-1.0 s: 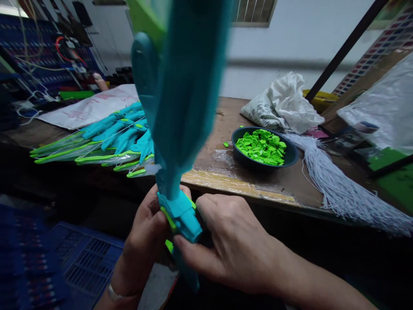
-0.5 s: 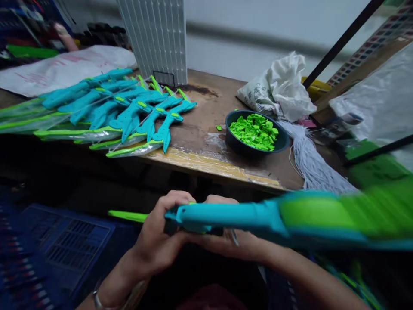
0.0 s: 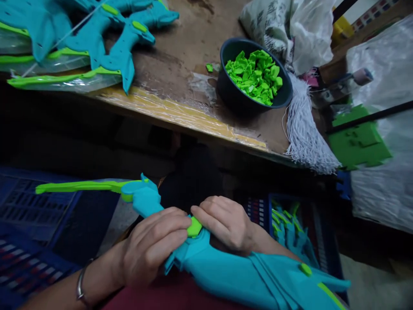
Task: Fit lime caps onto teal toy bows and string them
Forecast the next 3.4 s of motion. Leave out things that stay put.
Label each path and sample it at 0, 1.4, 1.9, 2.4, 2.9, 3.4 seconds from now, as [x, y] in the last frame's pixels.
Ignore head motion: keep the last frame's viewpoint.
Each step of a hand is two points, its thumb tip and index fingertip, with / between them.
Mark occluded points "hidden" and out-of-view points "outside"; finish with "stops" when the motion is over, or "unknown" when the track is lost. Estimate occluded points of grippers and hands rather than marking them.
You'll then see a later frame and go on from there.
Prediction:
teal toy bow with lime limbs: [190, 241] [194, 221] [178, 189] [167, 192] [193, 185] [171, 224]
lime plastic cap: [194, 226] hidden [181, 193] [163, 194] [191, 185] [169, 227]
white bowstring: hidden hidden [285, 122] [289, 123] [194, 227] [225, 190]
left hand: [174, 246]/[187, 239] [188, 229]/[189, 212] [186, 190]/[181, 181] [159, 210]/[176, 189] [186, 202]/[195, 195] [161, 239]/[177, 214]
right hand: [203, 225]/[191, 210] [200, 208]/[208, 208] [279, 130]/[284, 129] [276, 127]/[278, 131] [187, 207]/[187, 213] [244, 167]/[241, 164]

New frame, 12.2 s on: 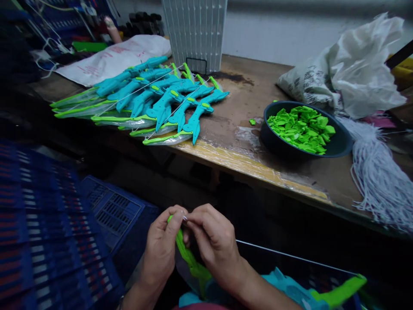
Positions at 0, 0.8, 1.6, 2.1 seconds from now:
right hand: [192, 222]/[183, 225] [191, 214]/[190, 219] [199, 215]/[192, 219] [188, 221]/[186, 226]

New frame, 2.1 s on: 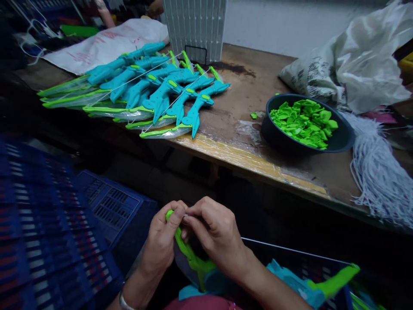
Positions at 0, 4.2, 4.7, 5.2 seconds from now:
teal toy bow with lime limbs: hidden [209, 154] [219, 170] [224, 181]
lime plastic cap: hidden hidden [247, 168] [230, 185]
left hand: [183, 206]/[184, 222] [210, 161]/[211, 166] [220, 173]/[216, 171] [226, 185]/[224, 182]
right hand: [188, 216]/[185, 221] [282, 118]/[281, 123] [250, 167]/[253, 160] [236, 191]/[238, 184]

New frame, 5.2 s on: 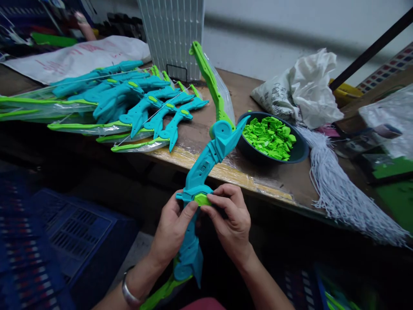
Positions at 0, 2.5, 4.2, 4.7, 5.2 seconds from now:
teal toy bow with lime limbs: [196, 196] [153, 215] [110, 238] [137, 225] [101, 237]
lime plastic cap: [201, 200] [159, 215] [123, 239] [129, 247] [119, 248]
left hand: [198, 200]/[198, 197] [147, 198]/[175, 194] unknown
right hand: [207, 206]/[206, 199] [166, 231]/[160, 228] [125, 270]/[121, 251] [140, 259]/[120, 263] outside/[112, 271]

